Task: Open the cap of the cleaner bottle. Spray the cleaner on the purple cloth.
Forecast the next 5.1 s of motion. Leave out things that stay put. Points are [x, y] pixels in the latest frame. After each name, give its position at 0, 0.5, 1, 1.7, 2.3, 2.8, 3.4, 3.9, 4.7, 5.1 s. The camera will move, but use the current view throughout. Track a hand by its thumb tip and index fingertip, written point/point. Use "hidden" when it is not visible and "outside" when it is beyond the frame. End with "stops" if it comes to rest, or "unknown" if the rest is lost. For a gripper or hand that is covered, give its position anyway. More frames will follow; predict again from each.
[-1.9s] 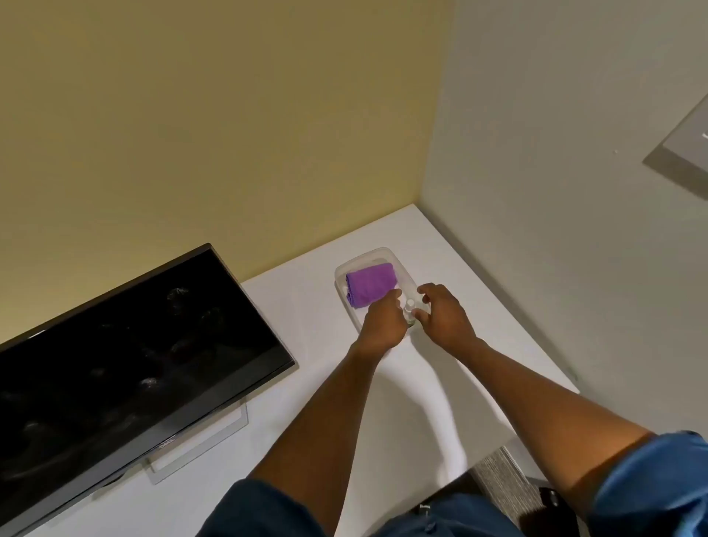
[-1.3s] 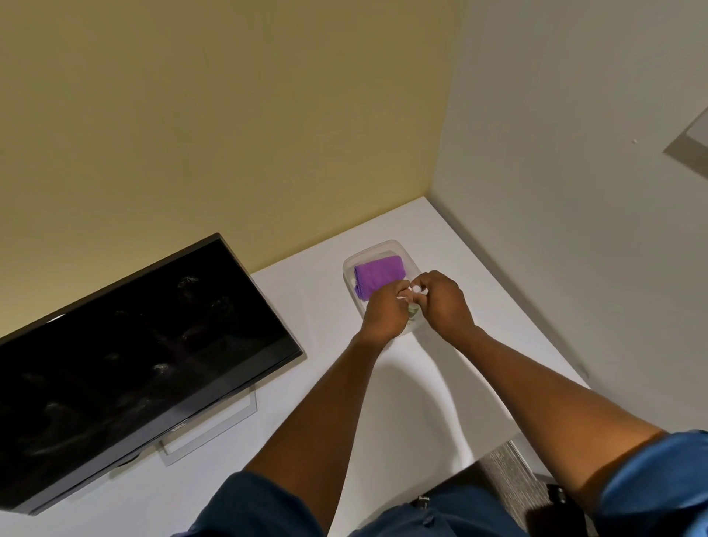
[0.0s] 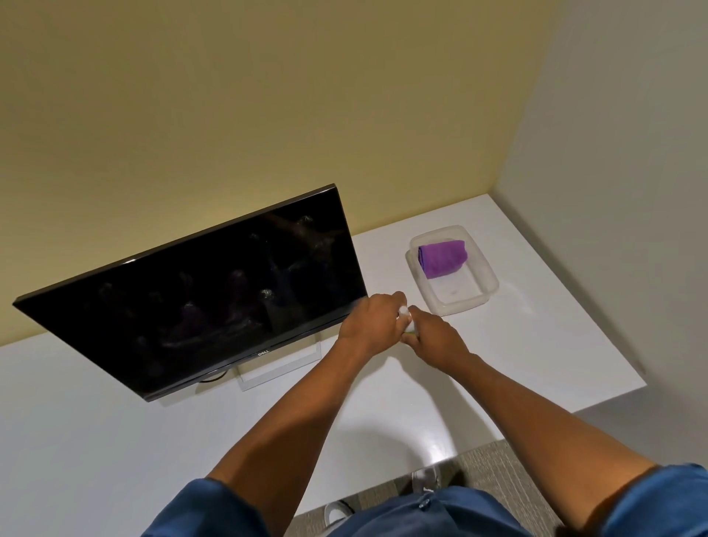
small white spray bottle: [407, 321] [418, 335] [438, 330] [459, 321] [472, 320] [479, 309] [497, 270] [504, 285] [506, 282] [490, 299]
small clear bottle cap: [403, 311] hidden hidden hidden hidden hidden hidden hidden hidden [417, 328]
purple cloth: [441, 258] [441, 258] [441, 258] [441, 258] [441, 258] [441, 258] [441, 258] [447, 250] [469, 232] [434, 270]
left hand: [402, 312]/[397, 310] [417, 320]/[401, 324] [418, 305]/[408, 331] [411, 334]/[399, 321] [415, 338]/[405, 326] [416, 333]/[404, 318] [451, 264]/[450, 243] [446, 268]/[445, 242] [465, 235]/[459, 232] [433, 269]/[431, 262]
right hand: [400, 335]/[406, 326] [419, 342]/[416, 336] [432, 330]/[441, 336] [449, 333]/[456, 323] [460, 327]/[469, 318] [466, 313]/[477, 312] [486, 274]/[489, 271] [492, 290]/[495, 276] [494, 288]/[496, 276] [471, 302]/[480, 299]

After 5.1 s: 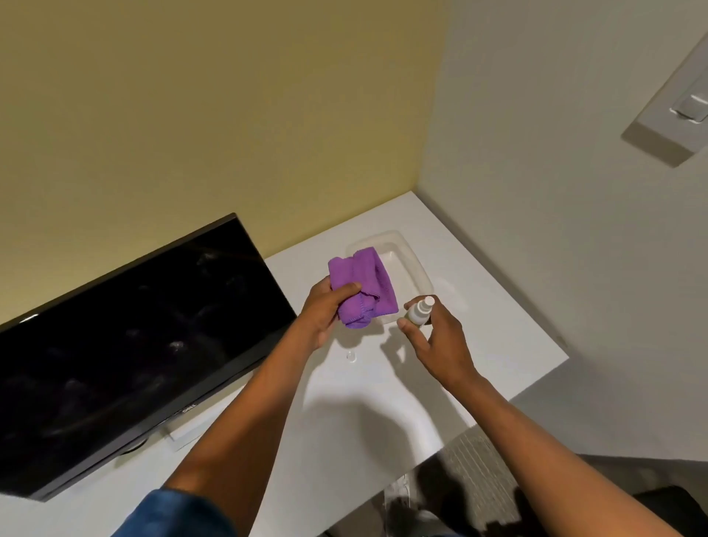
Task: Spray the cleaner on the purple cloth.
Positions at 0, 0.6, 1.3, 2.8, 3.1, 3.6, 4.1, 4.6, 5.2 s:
small white spray bottle: [419, 313] [366, 362] [345, 376] [311, 405] [310, 414] [311, 404] [316, 409] [321, 405] [326, 408]
purple cloth: [363, 287] [315, 380] [302, 397] [292, 393] [295, 391] [302, 394] [305, 395] [309, 397] [316, 399]
left hand: [361, 287]/[359, 278] [287, 363]/[310, 365] [236, 390]/[288, 385] [269, 396]/[277, 388] [269, 392]/[281, 386] [277, 395]/[286, 386] [279, 396]/[287, 387] [282, 402]/[291, 390] [289, 404]/[297, 391]
right hand: [402, 319]/[411, 314] [331, 368]/[361, 361] [315, 393]/[326, 366] [296, 399]/[293, 359] [296, 408]/[283, 371] [302, 417]/[289, 376] [306, 422]/[292, 380] [318, 420]/[300, 384] [322, 421]/[307, 386]

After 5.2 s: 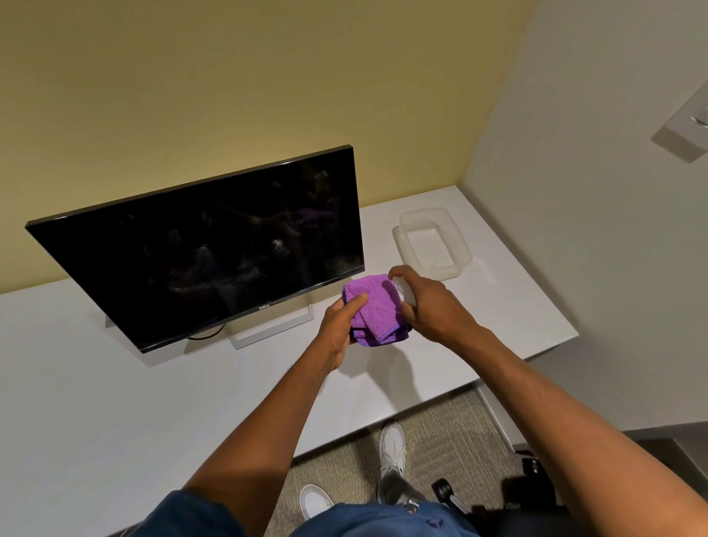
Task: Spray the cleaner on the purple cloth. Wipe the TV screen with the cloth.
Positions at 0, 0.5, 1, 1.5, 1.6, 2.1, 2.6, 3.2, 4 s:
small white spray bottle: [404, 292] [402, 294] [418, 316] [437, 297] [435, 294] [425, 288] [428, 289] [421, 297] [421, 297]
purple cloth: [376, 310] [381, 315] [387, 313] [374, 329] [371, 332] [370, 325] [372, 318] [350, 320] [301, 330]
left hand: [365, 298]/[367, 295] [369, 301]/[373, 300] [379, 300]/[381, 297] [363, 317]/[360, 314] [360, 320]/[358, 317] [359, 315]/[354, 317] [361, 310]/[357, 308] [337, 314]/[336, 312] [295, 324]/[296, 320]
right hand: [398, 302]/[391, 275] [401, 301]/[392, 274] [413, 329]/[407, 291] [423, 303]/[429, 299] [424, 300]/[426, 297] [419, 294]/[416, 289] [421, 293]/[417, 283] [406, 292]/[407, 275] [344, 343]/[324, 342]

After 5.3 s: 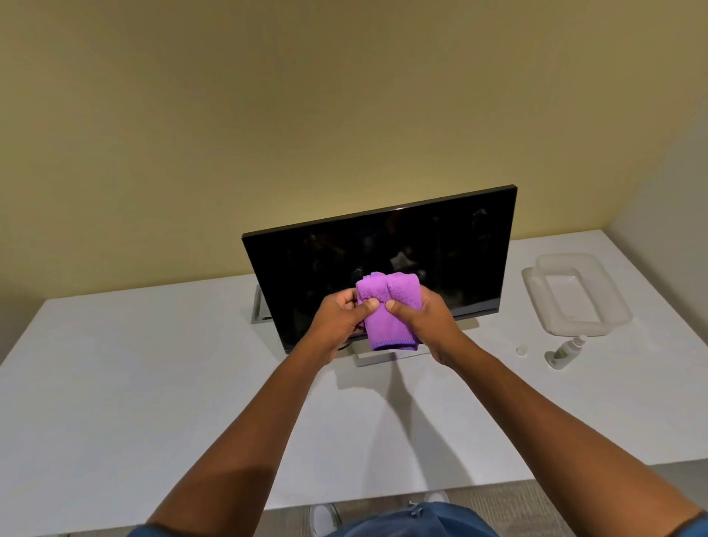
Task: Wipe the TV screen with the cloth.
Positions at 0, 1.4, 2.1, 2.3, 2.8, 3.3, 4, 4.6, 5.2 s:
purple cloth: [389, 309] [295, 300] [293, 326] [287, 302] [278, 252] [369, 231] [336, 241] [344, 268] [408, 250]
left hand: [374, 300]/[375, 293] [234, 244]/[264, 226] [233, 245]/[263, 226] [232, 246]/[263, 226] [237, 240]/[264, 225] [263, 240]/[280, 226] [284, 235]/[310, 214] [261, 246]/[280, 218] [253, 254]/[264, 220]
right hand: [384, 299]/[389, 285] [305, 323]/[301, 300] [272, 319]/[312, 323] [268, 293]/[306, 298] [270, 268]/[293, 247] [361, 250]/[386, 224] [331, 271]/[344, 241] [345, 299]/[359, 264] [391, 273]/[414, 246]

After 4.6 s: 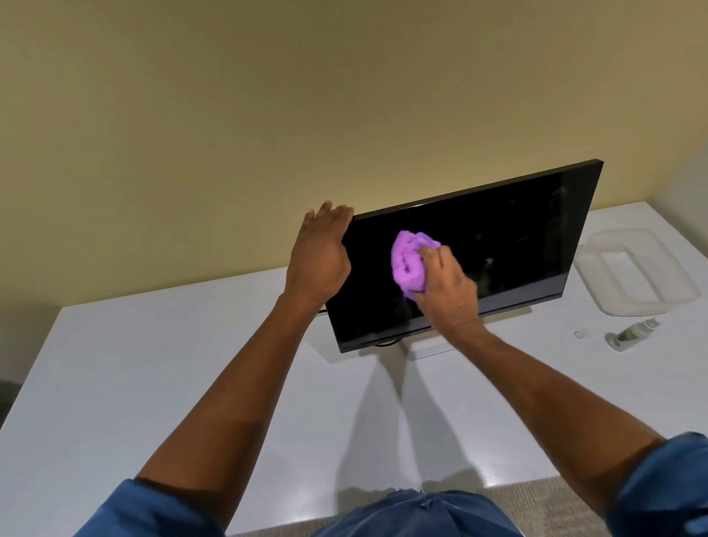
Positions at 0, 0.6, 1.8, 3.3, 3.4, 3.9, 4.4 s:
purple cloth: [412, 261] [483, 238] [489, 264] [381, 279] [388, 260] [408, 223] [464, 207]
left hand: [328, 244]/[345, 211] [320, 253]/[328, 213] [340, 255]/[344, 210] [323, 250]/[349, 211] [327, 253]/[349, 212] [353, 253]/[368, 213] [409, 241]/[419, 193]
right hand: [413, 295]/[429, 257] [463, 265]/[491, 234] [484, 285]/[502, 266] [367, 276]/[388, 275] [374, 256]/[402, 253] [396, 239]/[421, 216] [469, 223]/[488, 200]

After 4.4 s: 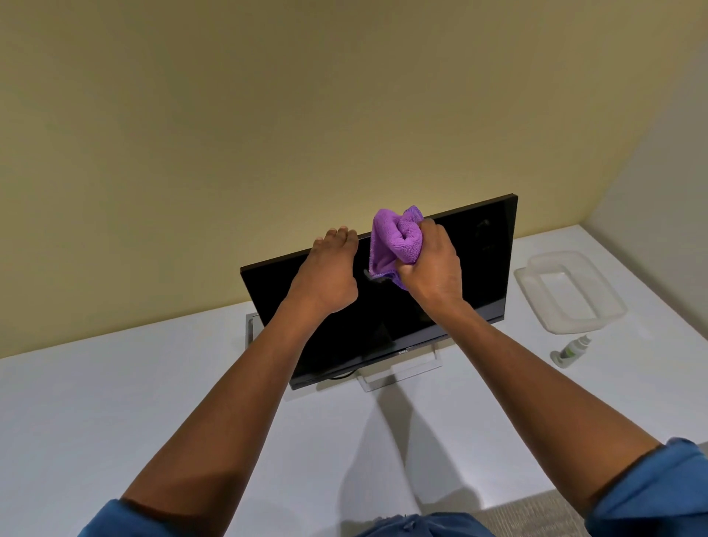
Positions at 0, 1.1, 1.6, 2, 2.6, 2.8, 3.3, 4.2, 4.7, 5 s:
purple cloth: [395, 241] [473, 237] [472, 310] [503, 232] [494, 291] [498, 295] [483, 300] [387, 352] [467, 332] [487, 313]
left hand: [344, 276]/[352, 231] [419, 259]/[421, 210] [414, 267]/[422, 211] [414, 270]/[423, 212] [413, 267]/[423, 212] [403, 264]/[421, 212] [326, 272]/[320, 240] [307, 284]/[309, 247] [302, 286]/[309, 246] [302, 288]/[311, 249]
right hand: [400, 256]/[417, 234] [486, 253]/[484, 229] [486, 328]/[480, 309] [517, 246]/[521, 219] [505, 313]/[507, 288] [498, 323]/[512, 297] [466, 317]/[492, 299] [408, 376]/[397, 351] [487, 341]/[479, 326] [500, 332]/[501, 315]

